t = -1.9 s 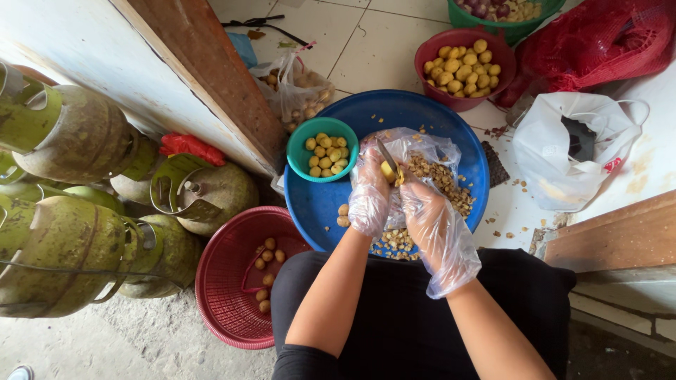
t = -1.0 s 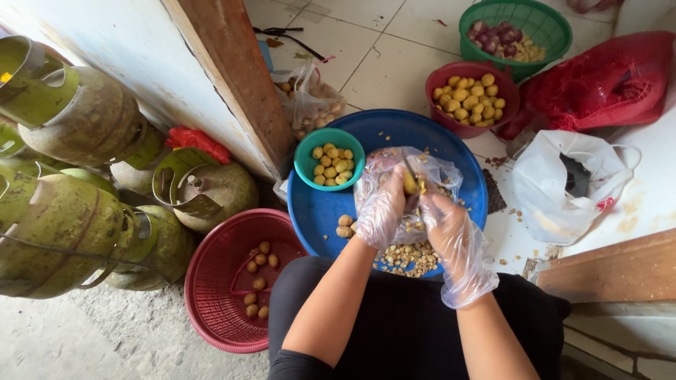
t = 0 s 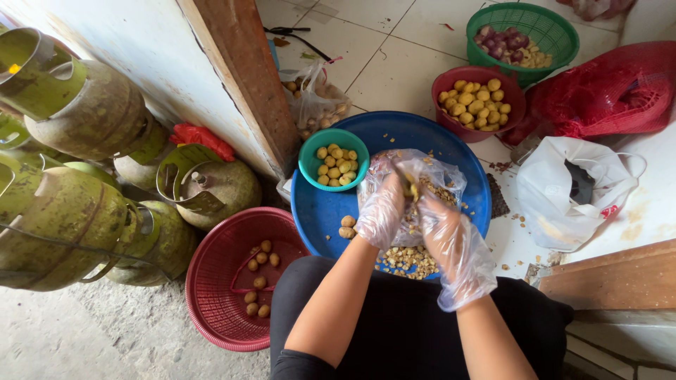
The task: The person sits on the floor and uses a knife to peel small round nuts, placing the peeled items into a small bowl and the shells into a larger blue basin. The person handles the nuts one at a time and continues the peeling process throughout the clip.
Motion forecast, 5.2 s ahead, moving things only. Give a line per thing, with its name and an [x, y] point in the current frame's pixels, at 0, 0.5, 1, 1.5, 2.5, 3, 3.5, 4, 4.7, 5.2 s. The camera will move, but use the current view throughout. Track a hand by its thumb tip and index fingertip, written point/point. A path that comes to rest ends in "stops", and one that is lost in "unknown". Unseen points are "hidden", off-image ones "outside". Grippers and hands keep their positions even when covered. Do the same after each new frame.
small knife: [406, 179] [400, 179] [410, 178] [419, 170] [403, 177] [403, 176] [406, 171] [409, 169] [394, 179] [405, 177]
small round yellow nut (baby potato): [407, 185] [407, 182] [409, 187] [418, 193] [405, 178] [402, 181] [402, 184] [403, 180] [401, 178] [406, 185]
left hand: [400, 169]/[410, 181] [402, 180]/[410, 179] [404, 182]/[408, 181] [414, 179]/[415, 176] [405, 185]/[397, 165] [382, 164]/[405, 175] [386, 165]/[406, 174] [387, 161]/[413, 167] [385, 166]/[401, 170] [400, 168]/[413, 181]
right hand: [420, 210]/[418, 192] [416, 207]/[416, 188] [422, 207]/[422, 199] [428, 206]/[426, 189] [416, 205]/[415, 185] [416, 209]/[414, 202] [418, 197]/[415, 181] [422, 202]/[420, 193] [413, 209]/[411, 191] [420, 206]/[416, 199]

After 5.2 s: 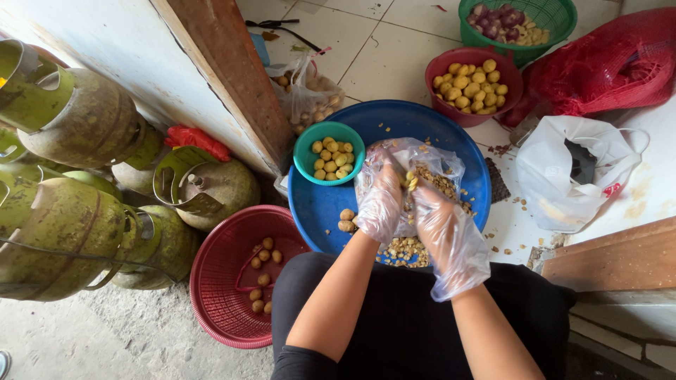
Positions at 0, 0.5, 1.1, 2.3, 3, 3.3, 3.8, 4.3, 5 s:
small knife: [398, 169] [393, 170] [409, 159] [382, 175] [384, 175] [390, 169] [432, 155] [425, 158] [402, 172]
small round yellow nut (baby potato): [401, 176] [399, 169] [407, 175] [390, 171] [391, 170] [394, 172] [408, 177] [417, 181] [408, 176]
left hand: [394, 160]/[408, 173] [401, 175]/[401, 162] [393, 160]/[404, 157] [393, 170]/[396, 167] [379, 161]/[392, 162] [378, 159]/[399, 166] [395, 156]/[413, 178] [409, 161]/[419, 163] [402, 169]/[403, 166]
right hand: [415, 198]/[411, 191] [412, 201]/[410, 186] [420, 193]/[419, 190] [404, 197]/[400, 184] [403, 197]/[397, 183] [409, 197]/[405, 187] [440, 182]/[429, 179] [435, 187]/[432, 205] [420, 200]/[420, 190]

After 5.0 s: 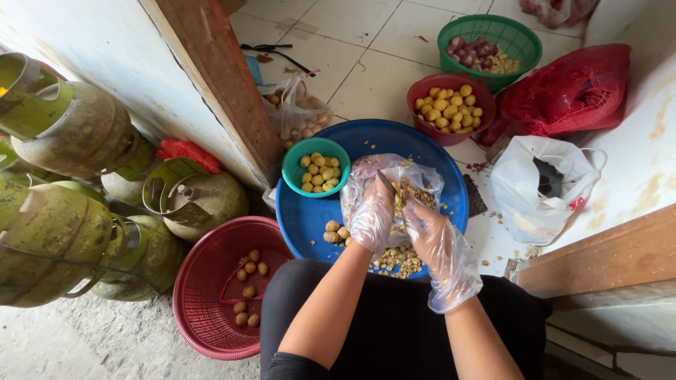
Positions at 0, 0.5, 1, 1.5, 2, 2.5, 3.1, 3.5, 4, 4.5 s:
small knife: [388, 185] [388, 183] [407, 184] [401, 181] [381, 184] [389, 180] [398, 180] [383, 183] [393, 184] [382, 185]
left hand: [388, 183]/[390, 181] [387, 191]/[391, 181] [390, 172]/[400, 177] [389, 171]/[409, 188] [391, 179]/[399, 186] [386, 179]/[401, 185] [385, 179]/[400, 190] [393, 180]/[399, 181] [400, 177]/[409, 184] [378, 172]/[399, 182]
right hand: [404, 211]/[404, 202] [408, 218]/[409, 206] [415, 207]/[408, 207] [410, 206]/[409, 202] [403, 216]/[398, 187] [405, 208]/[405, 194] [410, 207]/[406, 203] [402, 215]/[401, 189] [407, 213]/[405, 198] [398, 216]/[398, 196]

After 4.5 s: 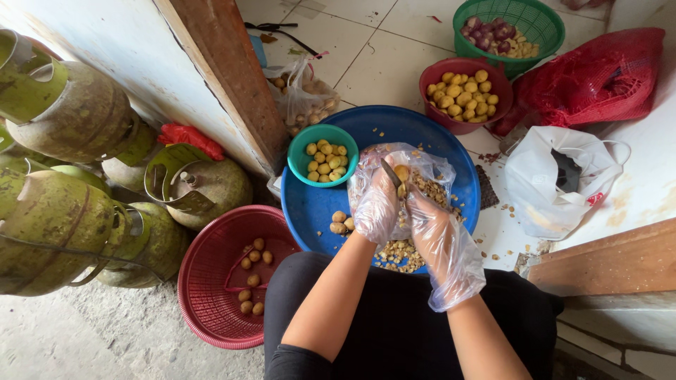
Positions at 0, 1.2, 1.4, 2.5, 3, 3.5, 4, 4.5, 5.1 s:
small knife: [391, 174] [395, 169] [396, 170] [400, 171] [406, 172] [427, 162] [415, 179] [387, 175] [398, 171]
left hand: [386, 159]/[407, 171] [389, 162]/[403, 165] [388, 166]/[401, 166] [384, 160]/[401, 166] [391, 160]/[403, 159] [409, 158]/[417, 169] [388, 157]/[404, 165] [384, 159]/[399, 165] [399, 175]/[402, 167]
right hand: [407, 208]/[408, 186] [409, 200]/[408, 182] [410, 201]/[410, 181] [415, 203]/[418, 188] [416, 202]/[418, 192] [436, 190]/[421, 184] [423, 191]/[417, 193] [410, 204]/[407, 179] [411, 195]/[409, 190]

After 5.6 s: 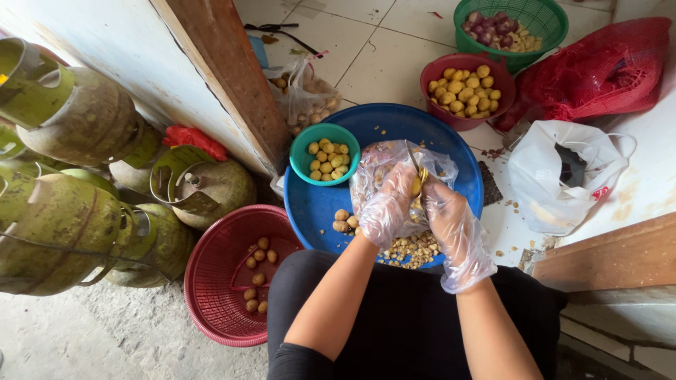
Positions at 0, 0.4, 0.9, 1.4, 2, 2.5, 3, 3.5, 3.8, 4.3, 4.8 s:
small knife: [413, 160] [390, 174] [401, 167] [409, 171] [412, 164] [411, 164] [393, 171] [400, 171] [392, 172] stops
small round yellow nut (baby potato): [415, 185] [401, 172] [409, 180] [408, 178] [410, 181] [408, 181] [402, 171] [407, 182] [400, 172] stops
left hand: [409, 170]/[414, 165] [392, 164]/[403, 168] [393, 164]/[400, 159] [404, 167]/[405, 159] [406, 165]/[413, 164] [404, 155]/[417, 162] [400, 164]/[410, 171] [403, 167]/[412, 172] [398, 166]/[411, 175] [392, 162]/[408, 173] [395, 166]/[403, 169]
right hand: [420, 185]/[417, 176] [411, 206]/[410, 189] [419, 202]/[417, 186] [421, 199]/[416, 198] [421, 194]/[415, 193] [421, 193]/[415, 187] [415, 203]/[412, 187] [415, 194]/[410, 178] [411, 199]/[409, 179] [413, 200]/[412, 182] [409, 205]/[409, 178]

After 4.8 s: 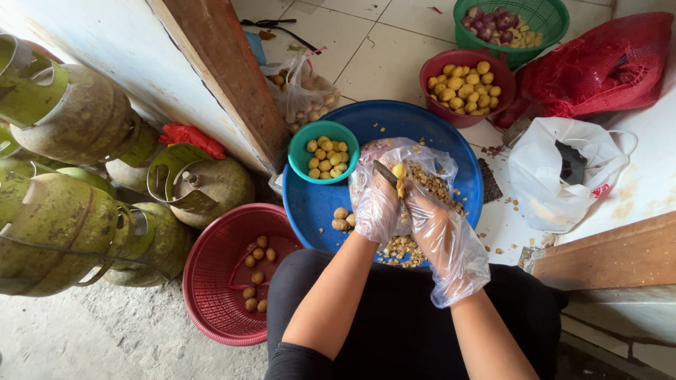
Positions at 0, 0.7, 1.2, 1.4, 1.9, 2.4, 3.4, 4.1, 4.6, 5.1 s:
small knife: [387, 174] [403, 168] [404, 165] [406, 164] [393, 169] [396, 172] [399, 168] [412, 162] [405, 167] [388, 174]
small round yellow nut (baby potato): [398, 171] [402, 178] [406, 178] [410, 183] [404, 171] [402, 169] [405, 173] [403, 172] [405, 174] [396, 169]
left hand: [393, 164]/[401, 168] [400, 166]/[409, 163] [392, 157]/[410, 171] [399, 162]/[417, 182] [402, 168]/[411, 166] [384, 160]/[405, 167] [389, 158]/[415, 171] [389, 158]/[414, 170] [396, 159]/[410, 166] [385, 156]/[400, 161]
right hand: [407, 204]/[407, 176] [414, 194]/[410, 189] [416, 199]/[419, 187] [418, 200]/[420, 172] [411, 206]/[412, 181] [414, 205]/[410, 186] [411, 199]/[412, 195] [421, 192]/[410, 187] [418, 199]/[421, 179] [405, 206]/[407, 181]

